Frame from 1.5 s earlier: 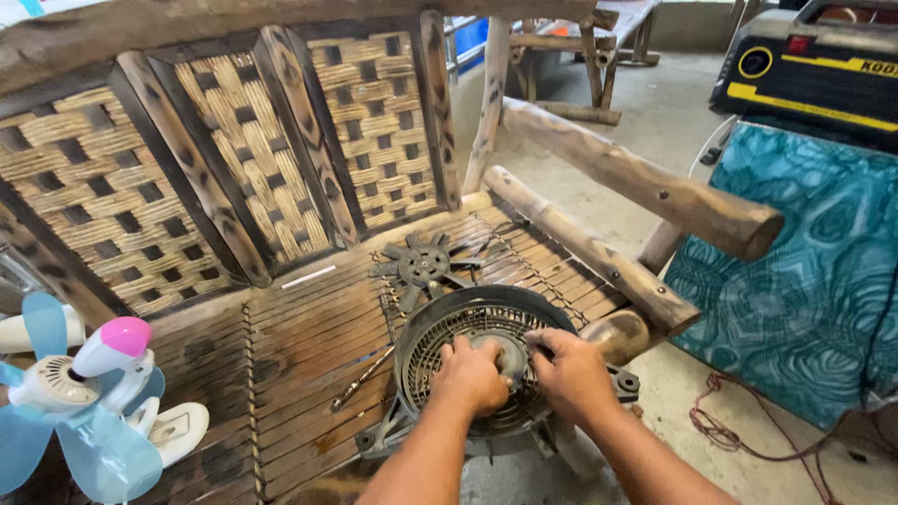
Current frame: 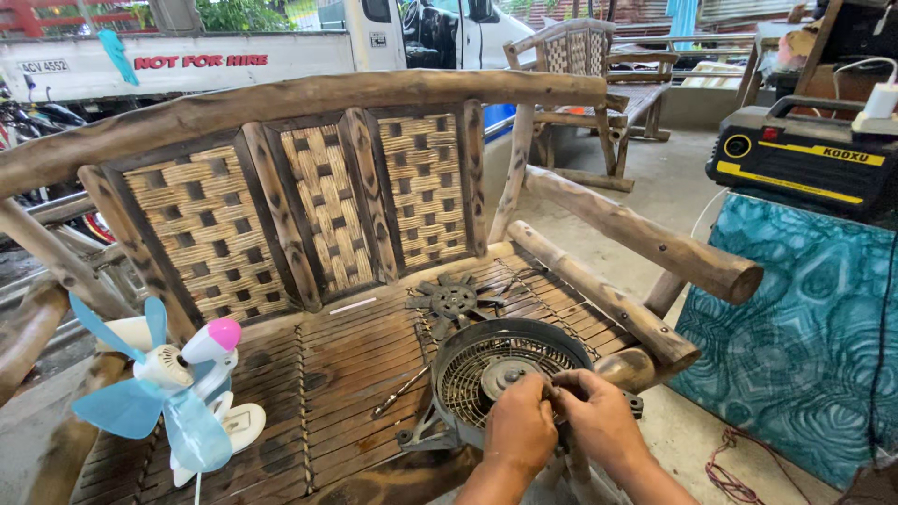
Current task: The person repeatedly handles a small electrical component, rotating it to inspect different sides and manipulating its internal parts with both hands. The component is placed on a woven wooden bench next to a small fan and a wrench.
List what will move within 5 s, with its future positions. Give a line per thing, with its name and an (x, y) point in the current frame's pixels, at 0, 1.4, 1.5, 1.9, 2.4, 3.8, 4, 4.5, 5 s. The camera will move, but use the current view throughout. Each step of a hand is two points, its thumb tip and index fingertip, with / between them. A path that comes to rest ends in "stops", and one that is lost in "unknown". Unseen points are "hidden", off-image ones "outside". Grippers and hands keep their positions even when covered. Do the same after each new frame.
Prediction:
round black fan shroud with wire grille: (511, 379) (469, 391) (457, 391) (457, 391) (455, 390) (547, 318) (527, 351) (520, 358) (519, 352)
round grey fan motor: (511, 380) (473, 387) (462, 389) (462, 391) (460, 390) (542, 317) (521, 349) (512, 358) (511, 354)
left hand: (547, 402)/(545, 393) (439, 404)/(431, 395) (425, 404)/(418, 399) (440, 409)/(442, 396) (462, 422)/(464, 403) (438, 375)/(435, 373) (474, 381)/(470, 375) (505, 384)/(502, 382) (517, 376)/(516, 371)
right hand: (556, 390)/(551, 385) (533, 401)/(545, 382) (526, 404)/(533, 385) (537, 375)/(546, 385) (530, 377)/(534, 396) (607, 337)/(612, 355) (588, 364)/(592, 382) (585, 372)/(584, 389) (527, 366)/(520, 358)

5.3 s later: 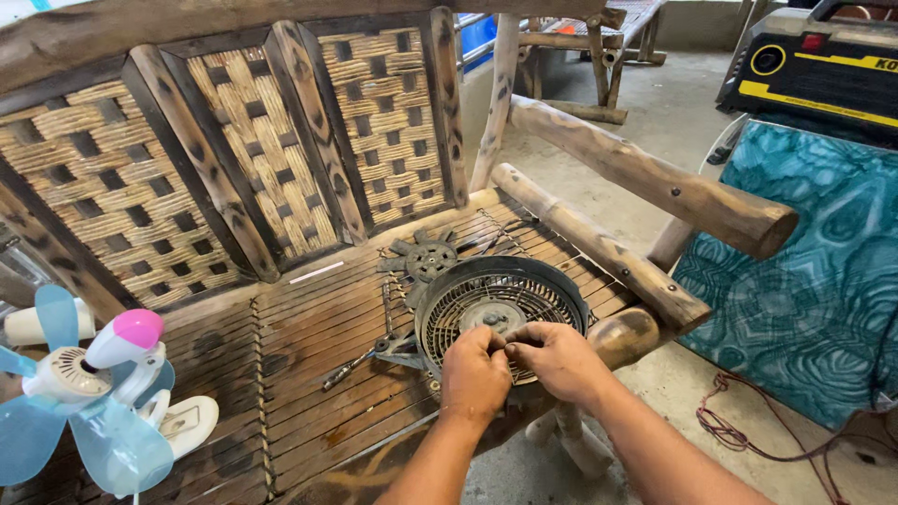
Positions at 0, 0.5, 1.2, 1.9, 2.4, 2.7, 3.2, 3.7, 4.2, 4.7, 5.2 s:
round black fan shroud with wire grille: (501, 325) (501, 325) (503, 329) (502, 326) (500, 324) (498, 325) (502, 325) (495, 322) (495, 308) (512, 278) (513, 270)
round grey fan motor: (492, 321) (492, 321) (492, 321) (492, 321) (492, 321) (492, 319) (492, 320) (487, 316) (486, 304) (505, 281) (504, 274)
left hand: (499, 350)/(498, 347) (444, 348)/(413, 320) (466, 365)/(432, 373) (461, 358)/(443, 366) (446, 347)/(445, 348) (429, 336)/(444, 345) (434, 340)/(419, 353) (489, 418)/(490, 339) (476, 386)/(480, 363) (495, 335)/(483, 320) (497, 325)/(485, 312)
right hand: (510, 349)/(504, 347) (544, 330)/(532, 326) (508, 353)/(494, 346) (506, 352)/(499, 344) (506, 345)/(501, 339) (522, 306)/(523, 298) (554, 312)/(545, 314) (563, 328)/(554, 322) (571, 325)/(560, 317) (576, 356)/(566, 349) (532, 370)/(535, 367)

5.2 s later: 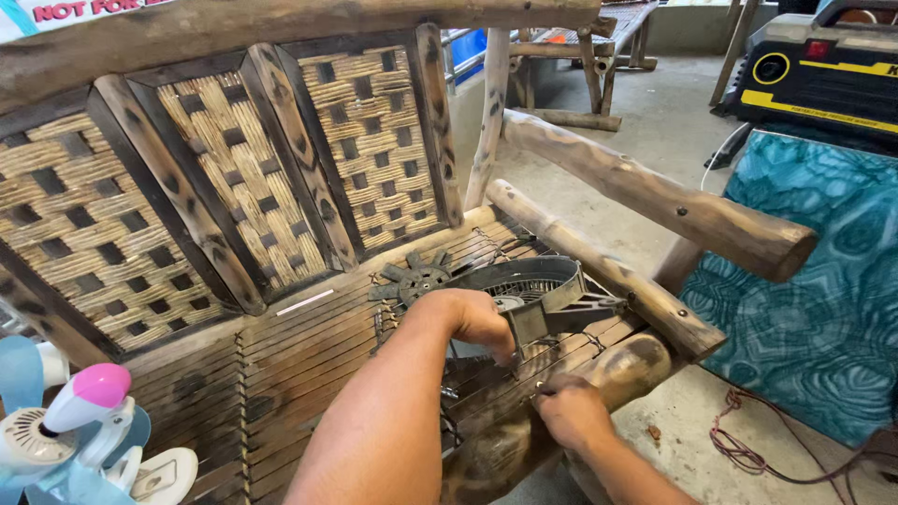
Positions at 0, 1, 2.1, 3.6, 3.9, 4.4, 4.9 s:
round black fan shroud with wire grille: (516, 300) (423, 323) (416, 321) (409, 315) stops
left hand: (501, 362)/(487, 344) (407, 315)/(431, 325) (431, 347)/(431, 329) (417, 346)/(416, 320) (418, 346)/(422, 329) stops
right hand: (540, 401)/(543, 396) (449, 357)/(451, 320) (440, 343)/(442, 323) (531, 394)/(543, 391) (535, 388)/(536, 386) (514, 338)/(503, 344) (496, 349)/(487, 344)

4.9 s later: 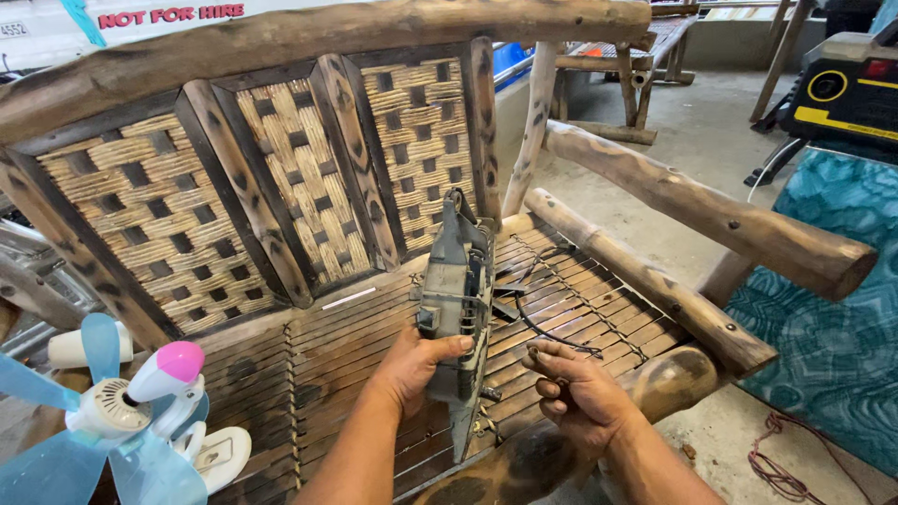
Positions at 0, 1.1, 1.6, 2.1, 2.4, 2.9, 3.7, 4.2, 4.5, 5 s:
right hand: (541, 353)/(531, 348) (513, 405)/(512, 395) (524, 353)/(515, 344) (494, 315)/(488, 314) (495, 316)/(490, 314) (492, 313)/(488, 313) (496, 313)/(498, 315) (492, 315)/(495, 318) (512, 322)/(512, 327) (497, 332)/(489, 321)

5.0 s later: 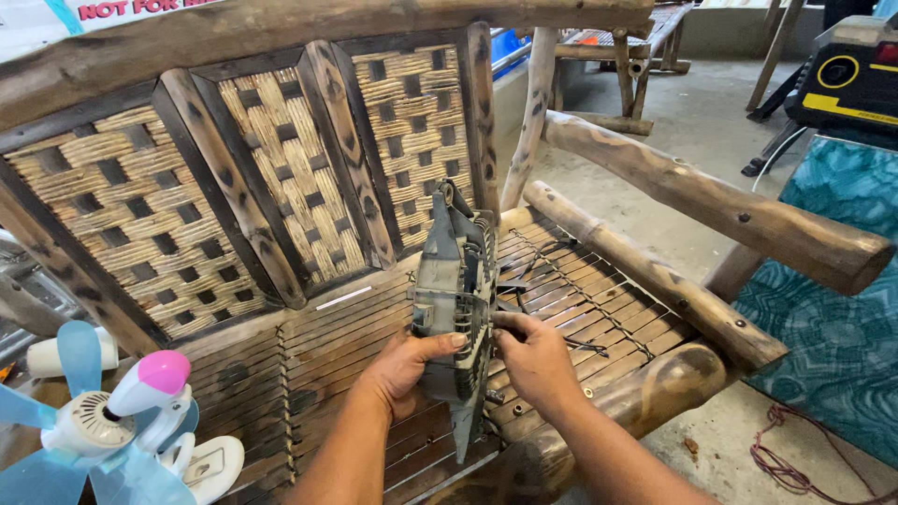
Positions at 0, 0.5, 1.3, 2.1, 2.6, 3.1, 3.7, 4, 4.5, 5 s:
round black fan shroud with wire grille: (455, 309) (456, 309) (455, 310) (511, 312) (558, 368) (560, 380) (564, 374) stops
left hand: (459, 339)/(467, 335) (460, 339)/(465, 332) (454, 339)/(466, 338) (532, 366)/(525, 339) (567, 460)/(561, 399) (556, 426)/(562, 402) (546, 400)/(558, 388) (551, 405)/(561, 386) (551, 379)/(546, 374) (613, 350)/(607, 343)
right hand: (498, 331)/(488, 320) (494, 332)/(490, 322) (501, 320)/(492, 320) (563, 324)/(550, 326) (695, 400)/(686, 396) (648, 366)/(643, 361) (610, 400)/(617, 394) (602, 403)/(608, 390) (614, 404)/(620, 394) (619, 346)/(605, 350)

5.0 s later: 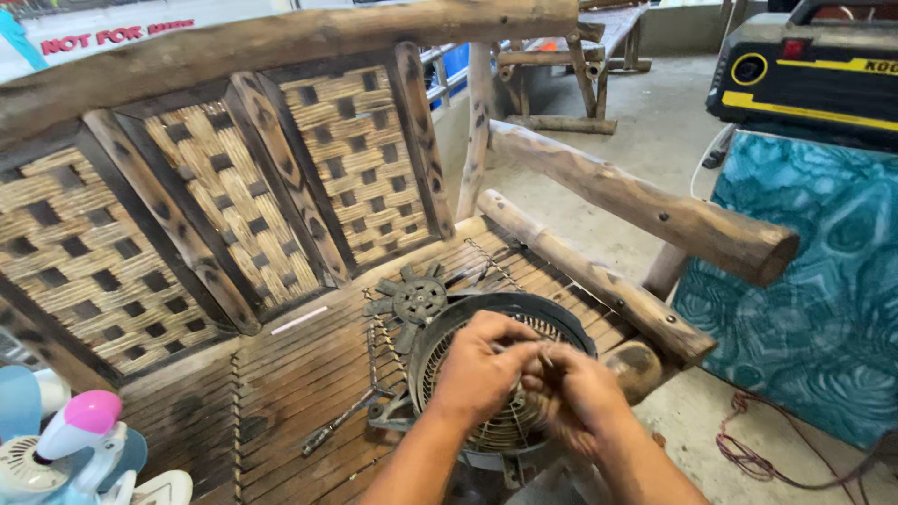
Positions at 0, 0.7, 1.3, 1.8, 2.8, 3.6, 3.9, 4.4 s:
round grey fan motor: (490, 368) (490, 368) (497, 365) (497, 366) (463, 341) (483, 374) (489, 371) (494, 367)
left hand: (533, 350)/(529, 344) (509, 400)/(485, 345) (512, 401)/(492, 348) (509, 407)/(494, 349) (456, 321)/(464, 336) (472, 357)/(453, 365) (497, 410)/(473, 346) (477, 394)/(488, 348)
right hand: (545, 345)/(532, 350) (562, 343)/(550, 348) (562, 346)/(550, 352) (559, 348)/(551, 357) (558, 348)/(549, 355) (555, 351)/(550, 360) stops

